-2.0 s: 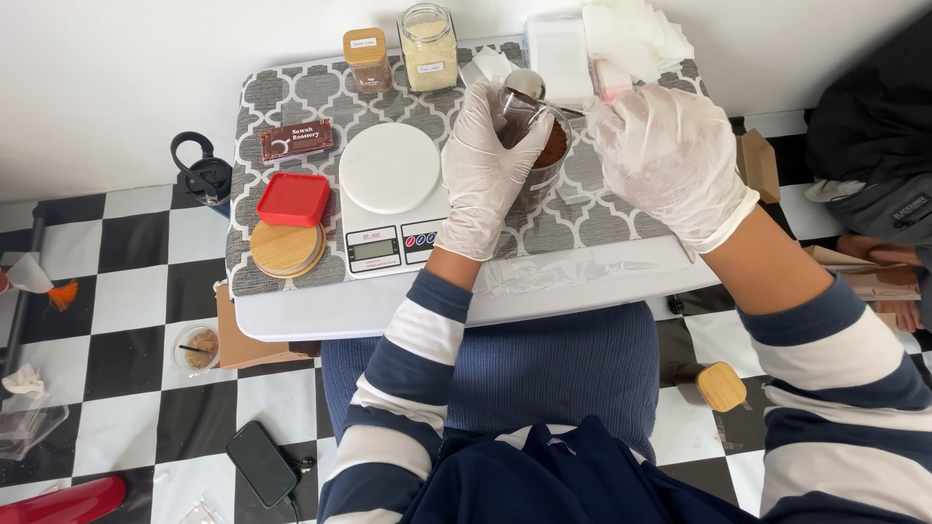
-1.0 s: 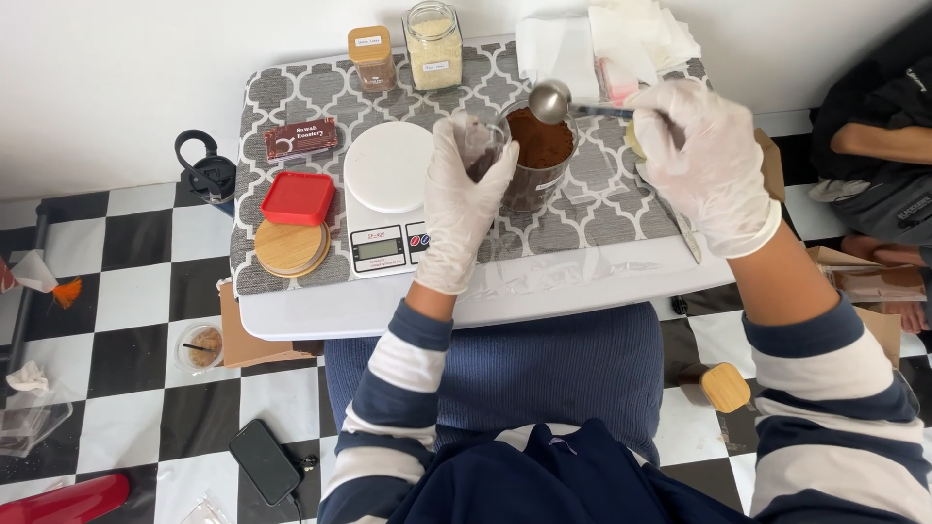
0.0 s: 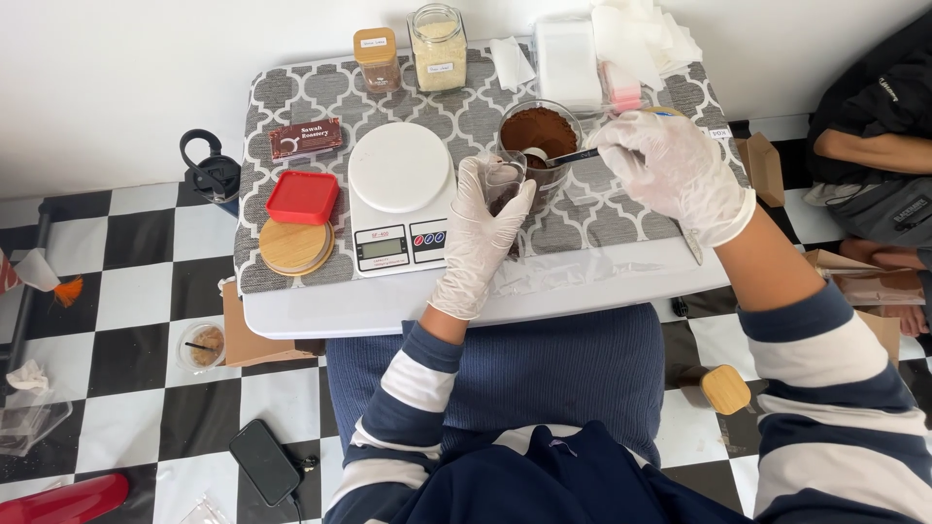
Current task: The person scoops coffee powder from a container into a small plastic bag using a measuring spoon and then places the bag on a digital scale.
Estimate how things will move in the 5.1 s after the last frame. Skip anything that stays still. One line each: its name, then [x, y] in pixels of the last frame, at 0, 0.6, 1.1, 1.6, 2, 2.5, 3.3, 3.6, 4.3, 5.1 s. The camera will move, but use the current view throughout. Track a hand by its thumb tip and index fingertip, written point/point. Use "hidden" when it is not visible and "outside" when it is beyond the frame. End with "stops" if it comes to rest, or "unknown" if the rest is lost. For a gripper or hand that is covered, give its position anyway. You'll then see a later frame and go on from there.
metal measuring spoon: [580, 154] [580, 146] [582, 148] [596, 120] [603, 100] [581, 110] [584, 100] [596, 120] [573, 156] [577, 152]
small clear plastic bag of coffee powder: [499, 185] [500, 183] [500, 183] [515, 157] [530, 134] [523, 126] [503, 135] [472, 167] [496, 192] [493, 191]
left hand: [531, 185]/[499, 164] [530, 185]/[497, 165] [531, 184]/[499, 163] [536, 169]/[505, 136] [554, 143]/[515, 106] [558, 127]/[509, 100] [542, 127]/[503, 101] [514, 157]/[475, 139] [530, 189]/[499, 171] [528, 188]/[497, 174]
right hand: [609, 142]/[603, 158] [606, 149]/[597, 146] [608, 154]/[601, 151] [627, 130]/[616, 124] [655, 105]/[631, 115] [660, 122]/[648, 155] [640, 106]/[612, 117] [633, 123]/[619, 126] [598, 156]/[597, 157] [606, 155]/[596, 152]

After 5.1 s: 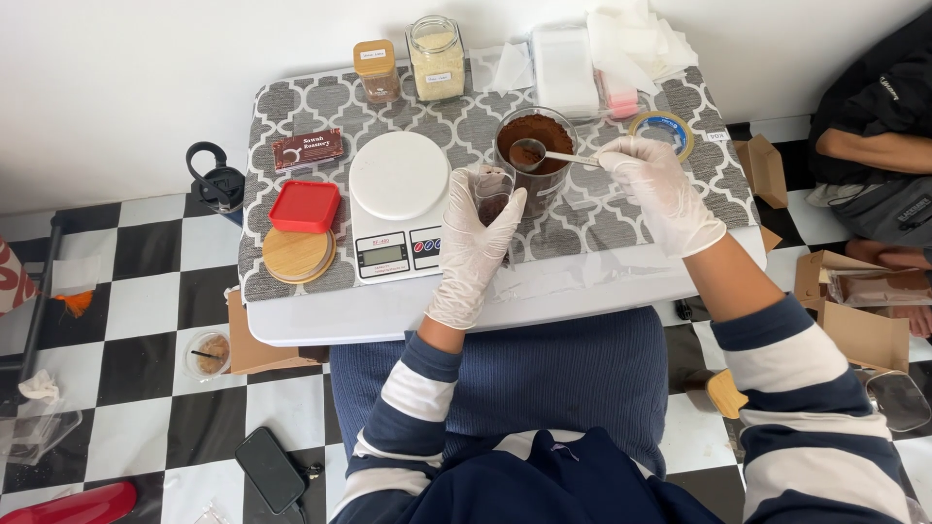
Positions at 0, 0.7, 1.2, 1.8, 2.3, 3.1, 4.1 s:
metal measuring spoon: [574, 159] [593, 135] [589, 129] [560, 152] [557, 149] [593, 133] [566, 152]
small clear plastic bag of coffee powder: [491, 198] [511, 178] [522, 156] [506, 159] [502, 160] [507, 198] [493, 198]
left hand: [525, 195]/[494, 181] [544, 184]/[505, 164] [554, 161]/[512, 146] [542, 155]/[501, 135] [536, 157]/[493, 134] [544, 194]/[500, 177] [531, 191]/[494, 172]
right hand: [602, 160]/[592, 158] [620, 142]/[612, 141] [629, 130]/[620, 141] [610, 162]/[588, 149] [619, 152]/[572, 125] [631, 137]/[622, 138] [593, 143]/[587, 151]

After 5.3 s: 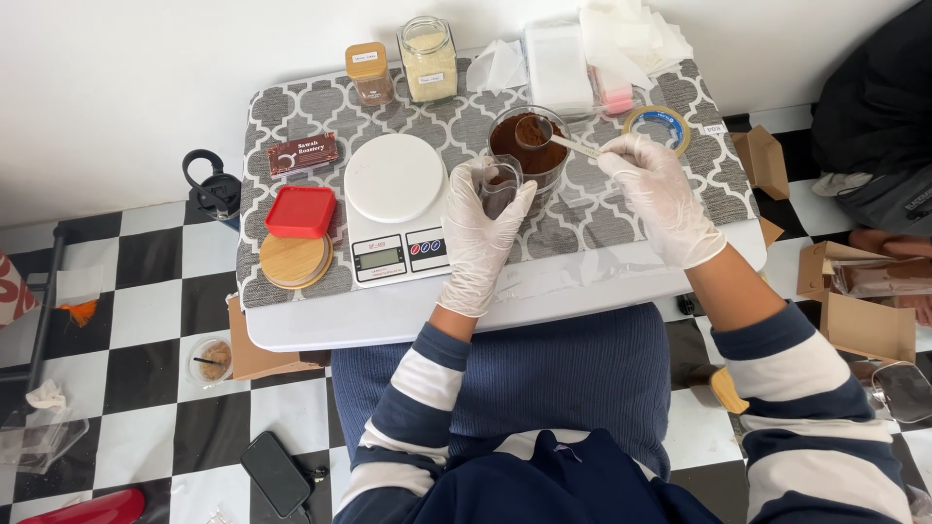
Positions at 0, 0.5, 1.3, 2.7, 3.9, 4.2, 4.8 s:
metal measuring spoon: [578, 147] [595, 112] [566, 135] [589, 135] [573, 148] [573, 157] [584, 141]
small clear plastic bag of coffee powder: [498, 188] [518, 149] [513, 143] [498, 197] [498, 203] [498, 200] [501, 187]
left hand: [536, 190]/[493, 170] [550, 150]/[506, 129] [552, 138]/[506, 120] [541, 190]/[494, 179] [544, 198]/[493, 174] [549, 199]/[492, 174] [540, 187]/[492, 163]
right hand: [601, 163]/[594, 158] [631, 133]/[611, 126] [625, 160]/[594, 140] [614, 140]/[608, 139] [601, 154]/[592, 152] [601, 161]/[593, 161] [609, 148]/[603, 145]

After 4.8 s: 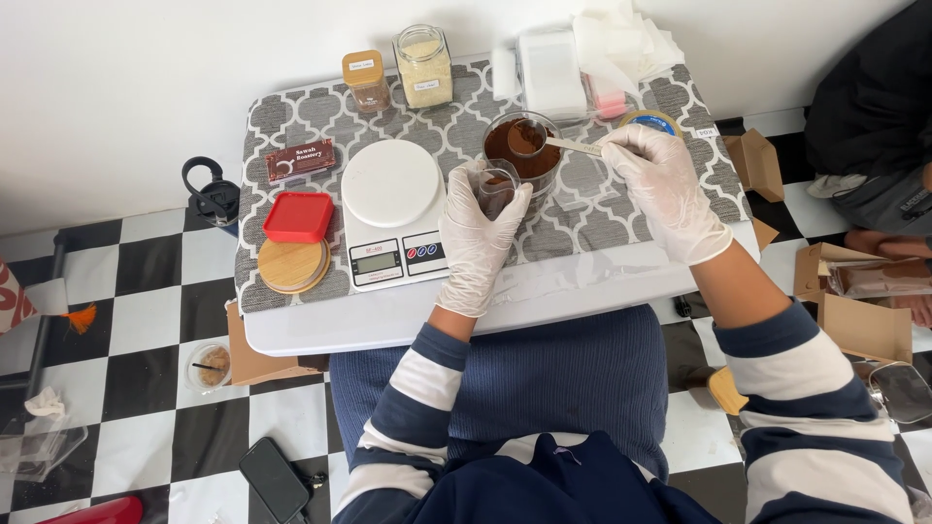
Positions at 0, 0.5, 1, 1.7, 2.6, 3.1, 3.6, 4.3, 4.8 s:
metal measuring spoon: [575, 146] [583, 126] [564, 139] [568, 125] [546, 168] stops
small clear plastic bag of coffee powder: [495, 192] [510, 162] [511, 153] [504, 154] [505, 224] [512, 231] [517, 247] stops
left hand: [533, 191]/[486, 168] [548, 162]/[499, 145] [551, 149]/[501, 132] [545, 152]/[492, 131] [548, 227]/[499, 203] [542, 253]/[493, 199] [487, 259]/[491, 247] [486, 260]/[488, 248] [483, 264]/[486, 253]
right hand: [601, 153]/[595, 149] [626, 132]/[599, 127] [621, 144]/[591, 133] [616, 138]/[596, 125] [590, 196]/[595, 181] [533, 245]/[536, 240] [541, 253]/[544, 252] stops

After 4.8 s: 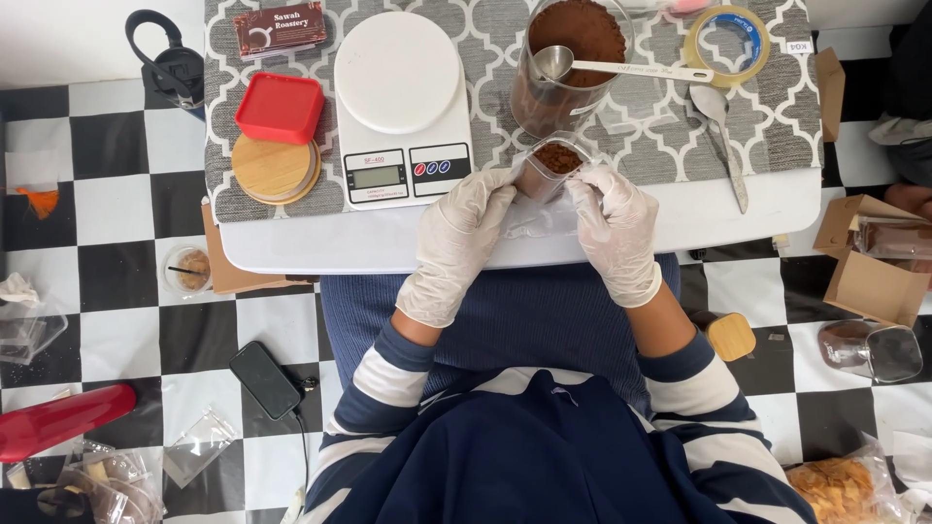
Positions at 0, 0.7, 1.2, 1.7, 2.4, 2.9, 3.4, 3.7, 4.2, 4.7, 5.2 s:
small clear plastic bag of coffee powder: [548, 172] [497, 196] [472, 203] [445, 152] [447, 154] [445, 166] [437, 168] [437, 151] [282, 168] [278, 190] [329, 197]
left hand: [506, 187]/[511, 174] [536, 228]/[488, 141] [511, 238]/[521, 169] [492, 140]/[484, 125] [481, 148]/[479, 125] [454, 142]/[462, 115] [458, 131]/[456, 103] [466, 114]/[451, 71] [336, 163]/[296, 111] [313, 175]/[300, 130] [295, 137]/[325, 116]
right hand: [573, 179]/[577, 184] [534, 198]/[531, 203] [508, 195]/[499, 190] [499, 207]/[478, 181] [498, 194]/[504, 185] [494, 179]/[482, 169] [475, 222]/[509, 153] [429, 210]/[460, 141] [410, 234]/[411, 167] [415, 223]/[413, 165] [426, 201]/[450, 129]

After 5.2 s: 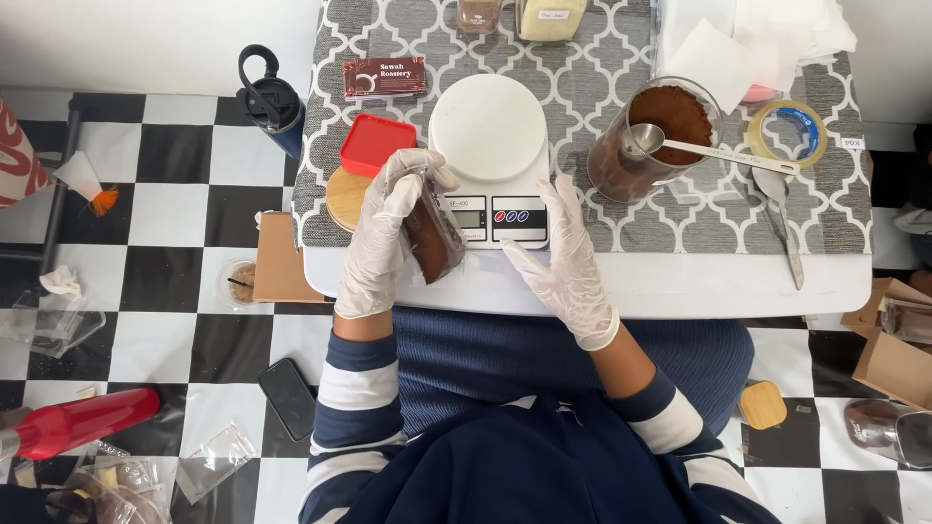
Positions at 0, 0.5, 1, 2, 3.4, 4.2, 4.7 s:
small clear plastic bag of coffee powder: [431, 233] [441, 272] [445, 281] [667, 241] [665, 237] [663, 234] [651, 231]
white digital kitchen scale: [489, 160] [503, 188] [510, 196] stops
left hand: [414, 177]/[436, 160] [457, 225]/[477, 205] [453, 245]/[470, 215] [723, 298]/[727, 194] [681, 259]/[660, 187] [643, 225]/[654, 207] [680, 279]/[651, 173]
right hand: [505, 243]/[541, 182] [524, 267]/[562, 209] [579, 262]/[612, 218] [605, 271]/[667, 213] [612, 248]/[681, 210] [686, 245]/[685, 234] [677, 243]/[677, 234]

